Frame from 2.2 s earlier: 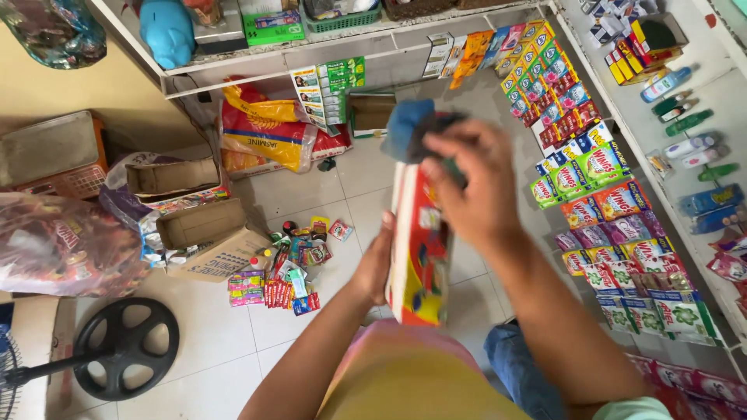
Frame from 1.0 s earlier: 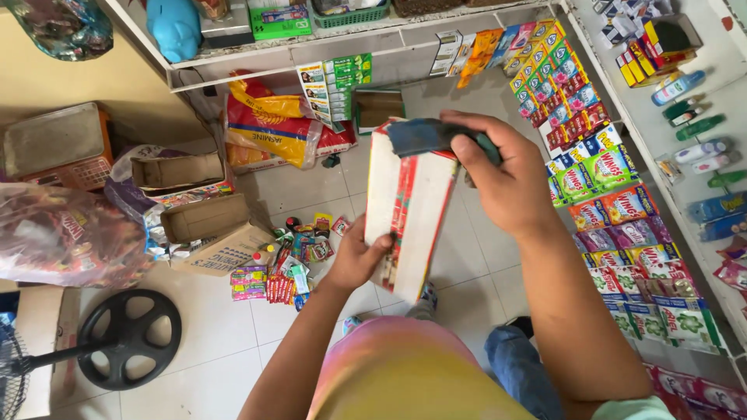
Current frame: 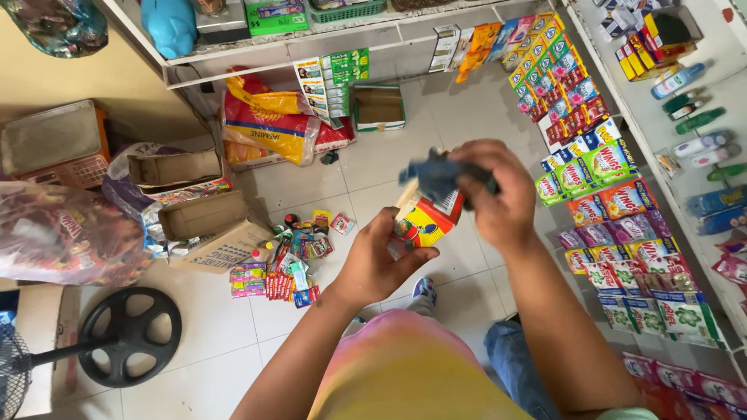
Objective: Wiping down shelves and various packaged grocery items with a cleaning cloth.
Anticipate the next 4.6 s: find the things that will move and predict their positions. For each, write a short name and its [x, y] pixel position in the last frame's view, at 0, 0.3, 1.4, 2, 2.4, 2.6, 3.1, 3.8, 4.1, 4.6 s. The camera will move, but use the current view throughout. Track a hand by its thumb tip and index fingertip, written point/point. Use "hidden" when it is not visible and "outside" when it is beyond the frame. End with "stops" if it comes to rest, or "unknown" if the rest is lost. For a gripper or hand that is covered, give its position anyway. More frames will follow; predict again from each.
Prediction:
blue cleaning cloth: [441, 175] [422, 184] [410, 185] [388, 216] [415, 159] [420, 181] [390, 133] [252, 10] outside outside
red and yellow cardboard box: [427, 216] [412, 257] [405, 214] [382, 184] [389, 202] [360, 147] [334, 76] outside outside outside
left hand: [434, 257]/[407, 224] [432, 234]/[425, 208] [366, 171]/[403, 171] [355, 176]/[380, 175] [410, 208]/[416, 219] [394, 227]/[409, 209] [353, 146]/[353, 119] [213, 39]/[181, 27] outside outside
right hand: [458, 176]/[460, 162] [448, 183]/[449, 169] [429, 195]/[421, 168] [399, 235]/[393, 212] [422, 165]/[426, 152] [424, 180]/[421, 176] [378, 125]/[377, 125] [235, 9]/[249, 11] outside outside

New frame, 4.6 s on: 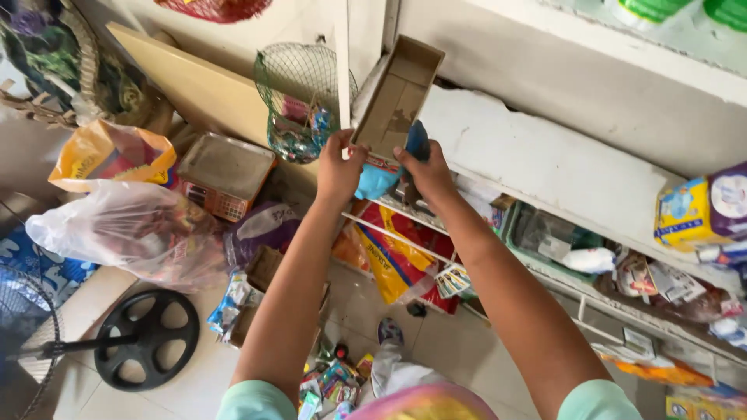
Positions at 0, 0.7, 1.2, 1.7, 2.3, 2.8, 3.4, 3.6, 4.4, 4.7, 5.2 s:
blue cleaning cloth: [416, 146] [413, 115] [416, 112] [422, 234] [322, 322] [321, 321] [347, 389] [388, 412] outside outside outside
red and yellow cardboard box: [397, 103] [398, 82] [397, 80] [393, 79] hidden hidden hidden hidden hidden hidden hidden
purple Grape cardboard box: [246, 323] [246, 323] [246, 323] [246, 323] [246, 323] [267, 318] [300, 331] [322, 360] outside outside outside
left hand: [363, 145]/[352, 133] [365, 117]/[351, 105] [373, 119]/[354, 103] [347, 231]/[341, 227] [299, 342]/[295, 345] [279, 334]/[274, 342] [297, 361]/[284, 354] [310, 396]/[291, 357] outside outside outside
right hand: [398, 150]/[412, 148] [397, 117]/[407, 122] [400, 116]/[408, 122] [433, 214]/[423, 228] [316, 325]/[319, 329] [312, 328]/[325, 323] [341, 386]/[343, 382] [395, 415]/[390, 400] outside outside outside

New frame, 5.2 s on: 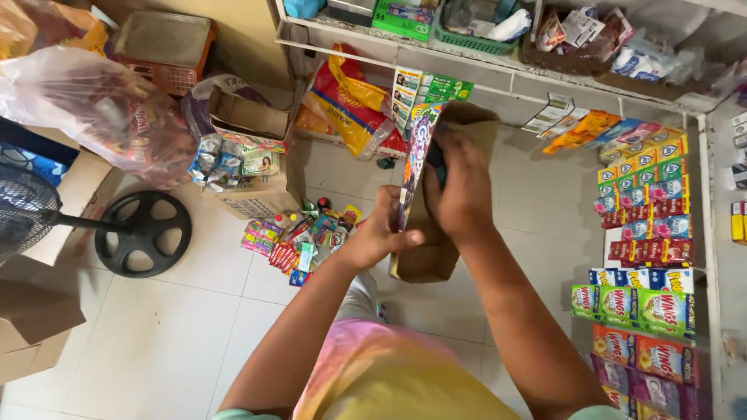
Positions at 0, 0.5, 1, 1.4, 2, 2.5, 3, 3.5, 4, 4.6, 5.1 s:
blue cleaning cloth: [435, 157] [437, 191] [416, 177] [398, 164] [371, 189] [357, 218] [359, 234] [324, 249] [354, 236] [382, 216] [356, 227]
purple Grape cardboard box: [438, 192] [403, 244] [352, 264] [314, 235] [284, 213] [296, 209] [313, 210] [314, 189] [300, 191] [300, 202] [319, 205]
left hand: [417, 233]/[409, 198] [355, 188]/[407, 194] [376, 211]/[393, 168] [333, 175]/[362, 154] [326, 167]/[350, 130] [322, 160]/[354, 130] [340, 160]/[369, 134] [311, 136]/[361, 141] [303, 138]/[352, 132] [338, 163]/[366, 113] [362, 172]/[384, 110]
right hand: [432, 168]/[442, 135] [430, 213]/[424, 185] [404, 204]/[408, 180] [398, 201]/[387, 172] [366, 217]/[352, 194] [360, 257]/[339, 231] [364, 226]/[369, 198] [343, 260]/[325, 237] [370, 264]/[353, 255] [385, 219]/[383, 189] [355, 258]/[337, 245]

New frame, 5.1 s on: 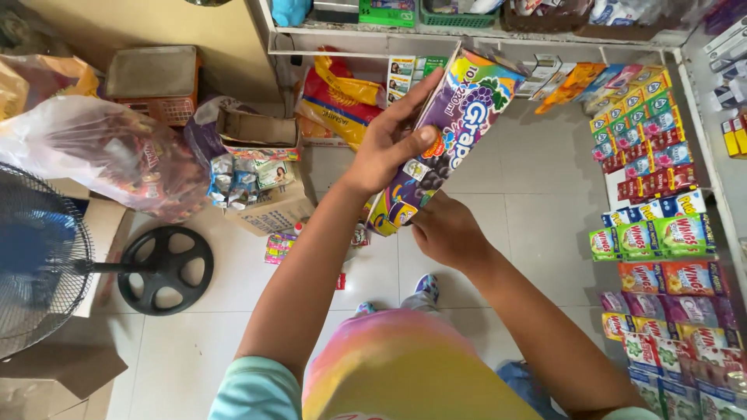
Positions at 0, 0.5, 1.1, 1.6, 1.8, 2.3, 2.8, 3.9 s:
blue cleaning cloth: [425, 187] [403, 201] [444, 168] [411, 213] [457, 168] [473, 153] [464, 137] [541, 266]
purple Grape cardboard box: [446, 138] [433, 159] [431, 176] [437, 179] [450, 196] [442, 195] [448, 196] [534, 226]
left hand: [431, 131]/[436, 75] [388, 129]/[427, 135] [397, 140]/[443, 147] [391, 146]/[424, 145] [408, 160]/[431, 170] [402, 154]/[446, 158] [411, 155]/[444, 159] [524, 184]/[555, 185]
right hand: [417, 223]/[402, 212] [424, 200]/[417, 166] [461, 189]/[456, 166] [430, 210]/[419, 184] [452, 174]/[458, 141] [472, 185]/[472, 142] [461, 173]/[465, 133] [553, 292]/[541, 285]

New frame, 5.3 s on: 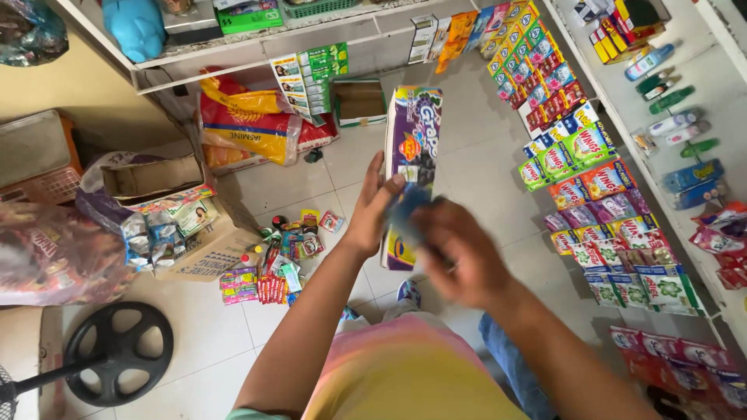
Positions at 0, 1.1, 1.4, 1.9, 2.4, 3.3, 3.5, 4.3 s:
blue cleaning cloth: [411, 216] [437, 206] [434, 195] [455, 192] [407, 224] [383, 236] [381, 240] [384, 223]
purple Grape cardboard box: [413, 173] [435, 208] [430, 219] [419, 203] [432, 174] [428, 176] [424, 172] [429, 169]
left hand: [400, 181]/[383, 152] [401, 245]/[419, 181] [419, 255]/[426, 199] [426, 241]/[400, 192] [423, 266]/[411, 191] [401, 272]/[401, 224] [415, 265]/[410, 197] [409, 261]/[400, 194]
right hand: [423, 252]/[420, 230] [434, 218]/[443, 193] [438, 212]/[445, 184] [458, 191]/[466, 167] [408, 257]/[411, 215] [406, 248]/[398, 221] [402, 256]/[389, 223] [409, 239]/[393, 216]

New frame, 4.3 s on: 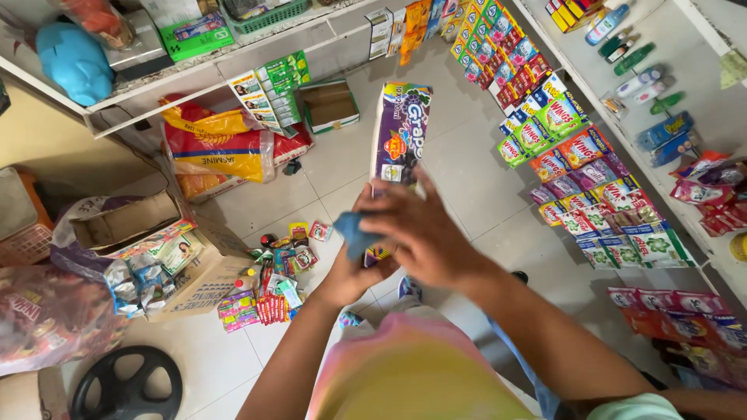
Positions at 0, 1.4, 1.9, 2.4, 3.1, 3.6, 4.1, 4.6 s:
blue cleaning cloth: [357, 233] [455, 119] [405, 201] [413, 172] [419, 171] [460, 171] [443, 185] [386, 187]
purple Grape cardboard box: [397, 169] [419, 222] [408, 229] [414, 224] [421, 243] [421, 150] [401, 151] [402, 154]
left hand: [390, 265]/[373, 198] [366, 336]/[390, 222] [415, 254]/[385, 166] [419, 279]/[383, 178] [421, 303]/[386, 186] [400, 284]/[401, 207] [424, 248]/[378, 178] [402, 259]/[369, 185]
right hand: [385, 245]/[364, 225] [443, 134]/[461, 102] [408, 219]/[415, 182] [422, 180]/[417, 158] [427, 181]/[426, 159] [452, 193]/[447, 168] [431, 201]/[444, 172] [419, 204]/[391, 192]

